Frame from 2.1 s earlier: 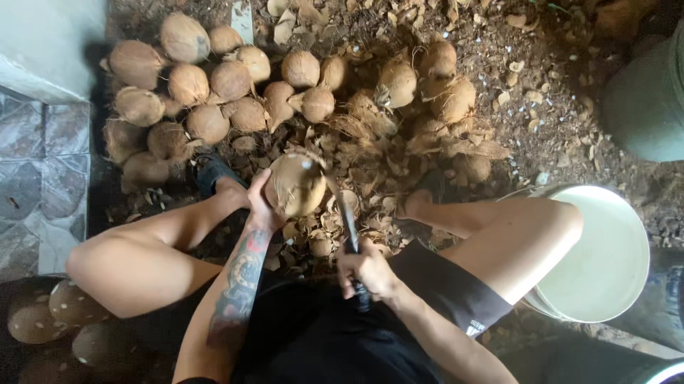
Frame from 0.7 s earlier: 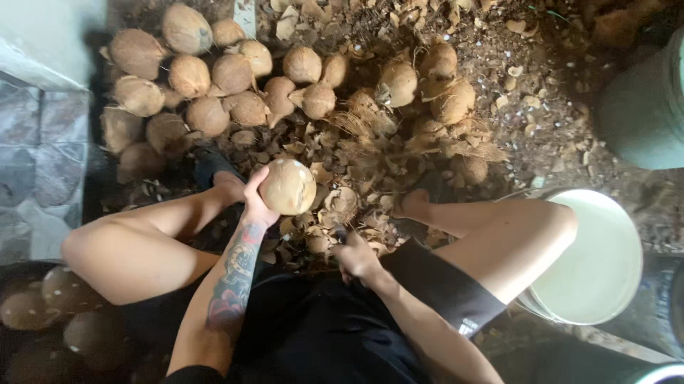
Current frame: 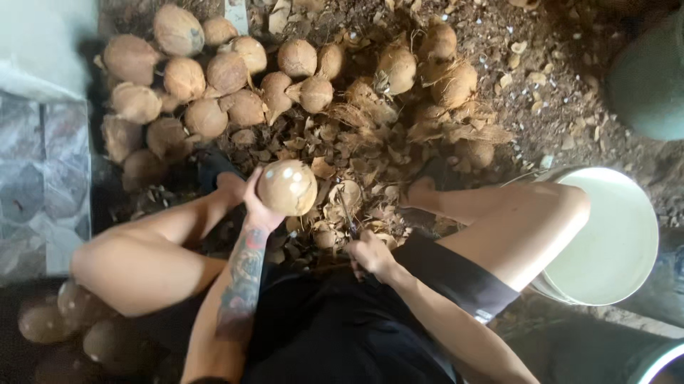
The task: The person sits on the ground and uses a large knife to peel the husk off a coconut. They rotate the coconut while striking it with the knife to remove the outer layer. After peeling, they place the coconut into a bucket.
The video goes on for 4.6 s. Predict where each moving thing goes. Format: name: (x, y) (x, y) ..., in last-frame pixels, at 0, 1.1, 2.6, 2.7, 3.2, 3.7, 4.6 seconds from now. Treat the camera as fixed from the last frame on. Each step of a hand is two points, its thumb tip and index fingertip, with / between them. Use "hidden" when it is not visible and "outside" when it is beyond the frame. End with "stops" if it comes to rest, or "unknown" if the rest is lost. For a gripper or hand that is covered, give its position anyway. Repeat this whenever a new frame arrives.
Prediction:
large curved knife with black handle: (351, 222) (337, 216) (416, 280) (325, 220) (435, 287) (399, 203) (483, 334)
left hand: (258, 171)/(278, 170) (251, 169)/(279, 163) (281, 176)/(295, 180) (280, 176)/(291, 177) (275, 170)/(292, 174) (276, 173)/(291, 172) (274, 178)/(287, 178)
right hand: (344, 251)/(351, 271) (329, 273)/(332, 262) (352, 260)/(358, 257) (350, 255)/(352, 252) (353, 246)/(348, 241) (344, 249)/(351, 256) (353, 285)/(359, 280)

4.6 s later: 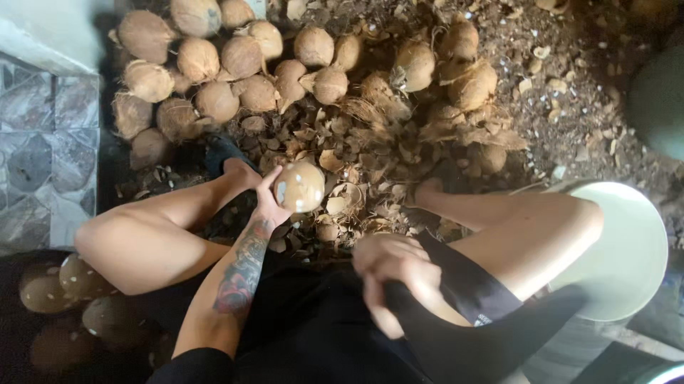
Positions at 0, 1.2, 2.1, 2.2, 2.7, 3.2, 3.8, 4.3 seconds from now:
shelled coconut with white spots: (299, 187) (293, 176) (287, 165) (297, 168) (301, 166) (308, 178) (302, 171) (304, 177)
large curved knife with black handle: (486, 341) (402, 284) (331, 188) (339, 202) (344, 195) (355, 195) (330, 202) (363, 208)
left hand: (281, 169)/(294, 170) (269, 159)/(285, 161) (263, 141)/(285, 140) (270, 153)/(289, 153) (283, 156)/(298, 157) (292, 159)/(304, 160) (282, 158)/(300, 165) (283, 163)/(298, 165)
right hand: (356, 283)/(362, 278) (347, 261)/(351, 260) (343, 248)/(350, 242) (339, 252)/(350, 242) (347, 247)/(353, 228) (355, 245)/(356, 241) (347, 253)/(350, 238) (348, 239)/(353, 250)

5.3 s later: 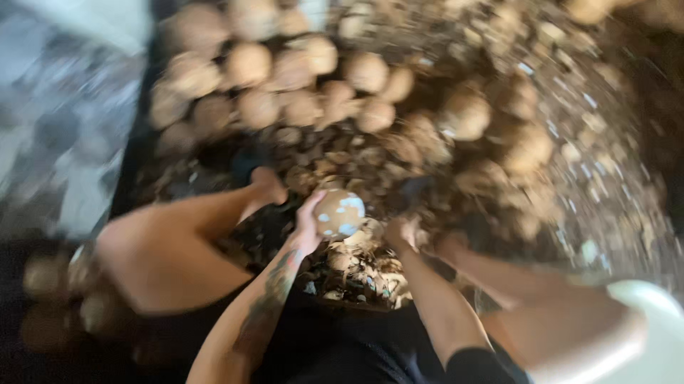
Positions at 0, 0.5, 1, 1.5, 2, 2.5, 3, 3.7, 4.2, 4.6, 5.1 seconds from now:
shelled coconut with white spots: (339, 213) (313, 169) (47, 244) (63, 317) outside hidden hidden hidden hidden hidden hidden
large curved knife with black handle: (406, 203) (410, 219) stops
brown fibrous coconut: (374, 114) (374, 114) (374, 114) (374, 114) (374, 114) (374, 114) (374, 114) (374, 119) (362, 137) (350, 151) (348, 243)
left hand: (326, 192)/(333, 195) (274, 158)/(284, 147) outside/(2, 244) (24, 346)/(53, 322) outside outside (358, 127)/(361, 123) (383, 147)/(373, 110) (363, 162)/(369, 126) (329, 137)/(340, 165) (348, 224)/(351, 220)
right hand: (398, 223)/(404, 221) (322, 146)/(318, 131) (24, 255)/(19, 219) (90, 316)/(67, 293) (98, 299)/(81, 285) (131, 191)/(119, 182) (552, 202)/(543, 192) (549, 212)/(537, 206) (524, 194)/(518, 186) (459, 209)/(452, 205) (386, 237)/(382, 238)

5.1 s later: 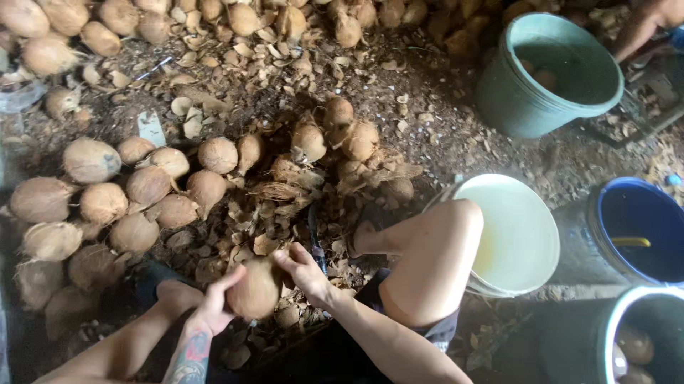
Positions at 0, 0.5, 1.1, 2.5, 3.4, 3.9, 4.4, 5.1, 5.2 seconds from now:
large curved knife with black handle: (314, 233) (314, 233) (314, 233) hidden (314, 252) (328, 228) (296, 252) (349, 332) (269, 298)
brown fibrous coconut: (254, 287) (253, 296) (257, 278) (257, 275) (238, 273) (214, 261) (235, 278) stops
left hand: (241, 271)/(253, 270) (252, 291)/(251, 274) (267, 281)/(244, 256) (269, 284)/(241, 261) (213, 272)/(228, 269) (176, 265)/(209, 245) (210, 262)/(233, 262) (213, 272)/(222, 264) (215, 273)/(228, 269)
right hand: (275, 259)/(278, 263) (264, 270)/(265, 272) (264, 253)/(266, 251) (284, 240)/(281, 239) (301, 244)/(322, 231) (318, 248)/(328, 246) (299, 313)/(299, 310) (293, 355)/(296, 356) (302, 340)/(309, 342)

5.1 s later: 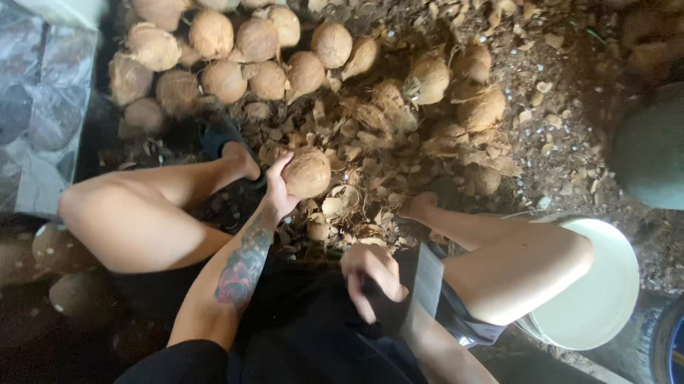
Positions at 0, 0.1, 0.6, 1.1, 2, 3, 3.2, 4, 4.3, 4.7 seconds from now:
large curved knife with black handle: (415, 293) (341, 213) (385, 311) (343, 228) (324, 227) (387, 208) (407, 226) (352, 233) (410, 203) (370, 213)
left hand: (295, 156)/(300, 152) (295, 158)/(303, 159) (296, 160)/(304, 151) (316, 164)/(321, 145) (294, 153)/(311, 155) (292, 149)/(297, 154) (300, 159)/(306, 159) (285, 147)/(296, 148) (290, 146)/(304, 145) (281, 144)/(300, 143)
right hand: (344, 276)/(346, 279) (347, 265)/(352, 269) (349, 267)/(351, 272) (331, 265)/(338, 283) (322, 284)/(319, 279) (360, 237)/(360, 239) (351, 265)/(352, 248) (336, 255)/(342, 255) (348, 267)/(354, 268) (362, 250)/(359, 262)

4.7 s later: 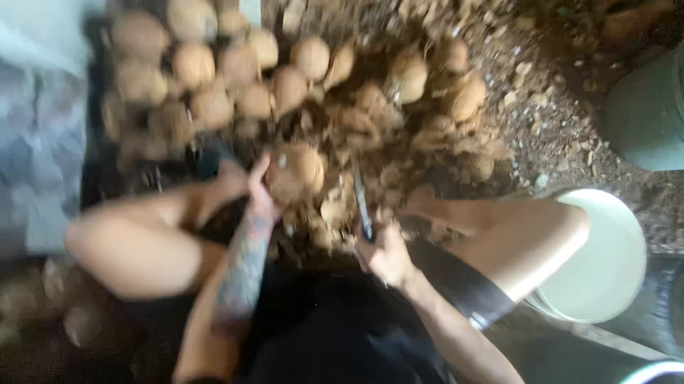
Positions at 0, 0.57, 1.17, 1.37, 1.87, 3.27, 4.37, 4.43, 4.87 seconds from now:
large curved knife with black handle: (362, 208) (359, 213) (359, 199) (453, 226) (372, 205) (437, 221) (367, 202) (403, 201) (350, 199)
left hand: (270, 151)/(289, 149) (290, 153)/(303, 154) (274, 160)/(285, 156) (291, 162)/(300, 163) (283, 161)/(291, 156) (291, 167)/(299, 167) (273, 156)/(288, 153) (277, 162)/(290, 161) (255, 148)/(275, 151)
right hand: (359, 245)/(358, 257) (356, 250)/(356, 264) (356, 245)/(360, 260) (359, 248)/(364, 253) (353, 246)/(351, 253) (354, 257)/(366, 259) (352, 251)/(353, 255) (352, 269)/(361, 270) (357, 245)/(355, 245)

